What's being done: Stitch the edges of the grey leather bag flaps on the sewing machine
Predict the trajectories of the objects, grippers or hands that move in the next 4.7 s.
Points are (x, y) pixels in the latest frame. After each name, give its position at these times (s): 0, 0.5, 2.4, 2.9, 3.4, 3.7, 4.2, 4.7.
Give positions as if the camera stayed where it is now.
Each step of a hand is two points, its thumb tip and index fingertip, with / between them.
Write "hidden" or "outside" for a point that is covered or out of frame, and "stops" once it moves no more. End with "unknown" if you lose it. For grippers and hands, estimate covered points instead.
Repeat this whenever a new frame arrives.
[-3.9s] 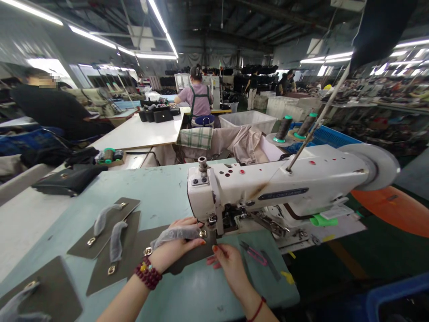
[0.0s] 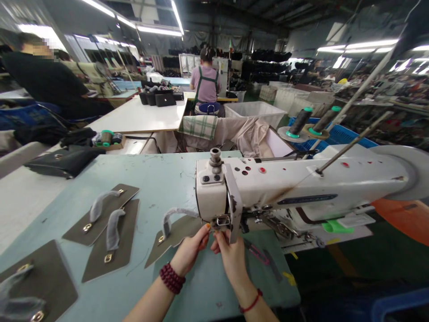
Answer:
grey leather bag flap with wrapped handle: (176, 234) (173, 238) (190, 286) (213, 280) (210, 288) (210, 286) (208, 265) (207, 247)
left hand: (208, 225)/(203, 245) (207, 223)/(205, 242) (212, 225)/(215, 217) (197, 233)/(198, 222) (212, 258)/(213, 243) (216, 263)/(214, 250) (213, 240)/(213, 230) (211, 223)/(212, 211)
right hand: (217, 230)/(213, 242) (214, 238)/(210, 250) (207, 238)/(208, 252) (215, 248)/(214, 257) (221, 269)/(217, 280) (222, 272)/(218, 287) (220, 255)/(220, 272) (217, 239)/(217, 255)

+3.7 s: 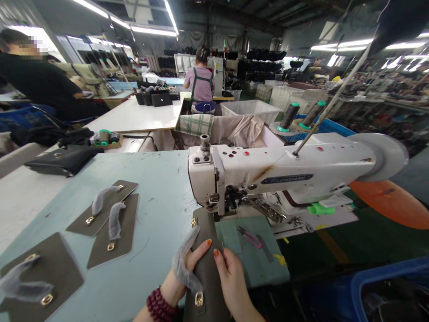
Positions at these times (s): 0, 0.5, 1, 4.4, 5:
grey leather bag flap with wrapped handle: (206, 261) (204, 245) (202, 229) (195, 210) (201, 224)
left hand: (210, 241)/(209, 232) (207, 222)/(208, 215) (206, 207)/(207, 199) (203, 209)/(211, 204) (203, 213)/(209, 206)
right hand: (216, 250)/(213, 264) (215, 236)/(215, 251) (212, 223)/(212, 237) (205, 223)/(201, 222) (211, 222)/(207, 231)

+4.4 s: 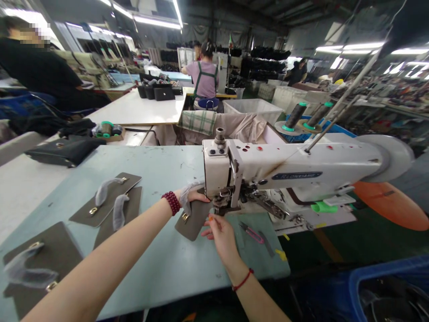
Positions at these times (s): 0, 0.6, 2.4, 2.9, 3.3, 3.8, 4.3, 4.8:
grey leather bag flap with wrapped handle: (202, 204) (207, 217) (207, 218) (209, 220) (209, 217) (208, 209) (205, 200) (206, 201)
left hand: (211, 202)/(217, 198) (209, 207)/(215, 201) (214, 211)/(203, 196) unknown
right hand: (211, 217)/(206, 215) (218, 216)/(213, 225) (223, 213)/(218, 220) (226, 211)/(226, 222) (225, 209)/(228, 220) (221, 211)/(220, 223) (217, 215)/(215, 228) (218, 224)/(216, 237)

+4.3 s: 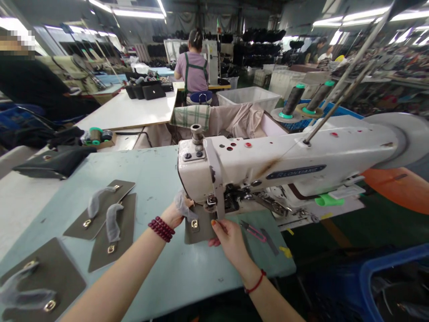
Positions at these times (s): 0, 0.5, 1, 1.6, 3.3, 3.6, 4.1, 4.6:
grey leather bag flap with wrapped handle: (198, 205) (200, 205) (193, 207) (192, 203) (183, 224) (183, 223) (175, 228) (174, 233)
left hand: (201, 198)/(200, 193) (198, 233)/(210, 232) (209, 231)/(211, 239) (208, 225)/(211, 239) (211, 219)/(219, 220) (186, 250)/(181, 237) (200, 230)/(205, 207) (205, 228)/(204, 208)
right hand: (212, 220)/(212, 233) (213, 231)/(213, 243) (215, 230)/(212, 244) (214, 224)/(210, 237) (222, 229)/(224, 245) (219, 217)/(215, 227) (209, 214)/(209, 228) (214, 219)/(213, 231)

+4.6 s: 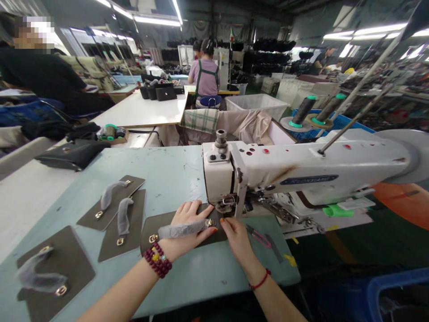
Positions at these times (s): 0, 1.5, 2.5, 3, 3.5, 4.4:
grey leather bag flap with wrapped handle: (184, 231) (186, 214) (182, 221) (180, 219) (178, 217) (192, 255)
right hand: (222, 220)/(220, 233) (220, 212)/(213, 225) (218, 217)/(211, 226) (220, 233)/(214, 242) (219, 236)/(213, 246) (226, 236)/(222, 248)

